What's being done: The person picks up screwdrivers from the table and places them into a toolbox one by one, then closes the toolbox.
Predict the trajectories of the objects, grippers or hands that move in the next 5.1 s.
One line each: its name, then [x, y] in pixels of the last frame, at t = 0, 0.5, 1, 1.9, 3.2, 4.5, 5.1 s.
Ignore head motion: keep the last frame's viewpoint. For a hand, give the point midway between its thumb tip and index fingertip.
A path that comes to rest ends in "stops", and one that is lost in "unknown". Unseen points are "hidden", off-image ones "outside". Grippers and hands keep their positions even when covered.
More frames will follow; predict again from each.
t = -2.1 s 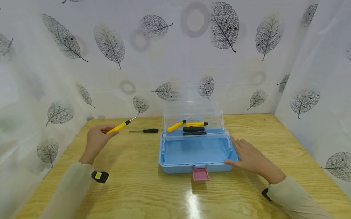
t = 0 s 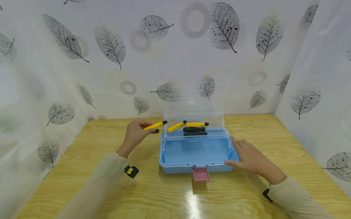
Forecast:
yellow-handled screwdriver: [158, 125] [166, 124] [172, 124] [178, 125] stops
left hand: [154, 128] [162, 127] [168, 127] [173, 128] [177, 131] stops

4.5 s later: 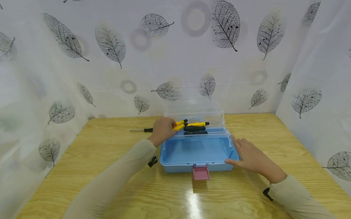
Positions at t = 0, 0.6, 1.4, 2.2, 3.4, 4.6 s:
black-handled screwdriver: [146, 130] [146, 130] [146, 130] [146, 130] [151, 130] [153, 132]
left hand: [177, 129] [176, 128] [171, 125] [153, 122] [155, 129] [155, 133]

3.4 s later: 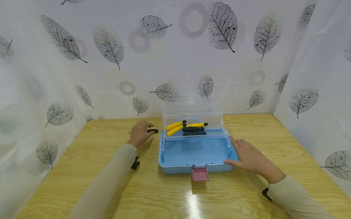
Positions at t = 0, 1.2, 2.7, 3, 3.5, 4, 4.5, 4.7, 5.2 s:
black-handled screwdriver: [150, 131] [151, 132] [144, 132] stops
left hand: [154, 130] [153, 134] [140, 137] [139, 138] stops

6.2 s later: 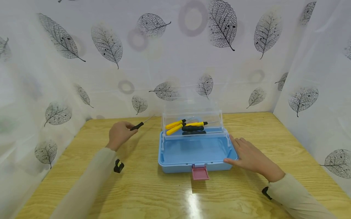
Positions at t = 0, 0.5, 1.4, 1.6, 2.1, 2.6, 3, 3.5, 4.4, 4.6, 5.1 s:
black-handled screwdriver: [141, 124] [140, 122] [151, 120] [155, 120] [162, 120] [168, 121] [174, 121] [182, 121] [191, 121] [192, 121] [194, 122]
left hand: [135, 131] [134, 127] [144, 127] [148, 127] [155, 126] [162, 126] [168, 126] [176, 126] [184, 124] [186, 124] [188, 125]

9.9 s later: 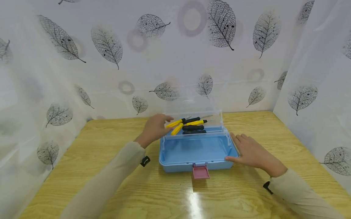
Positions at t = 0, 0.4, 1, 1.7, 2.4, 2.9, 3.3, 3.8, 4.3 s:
left hand: [174, 124] [170, 124] [159, 128] [156, 122] [161, 126] stops
right hand: [228, 147] [228, 144] [229, 133] [225, 116] [220, 119] stops

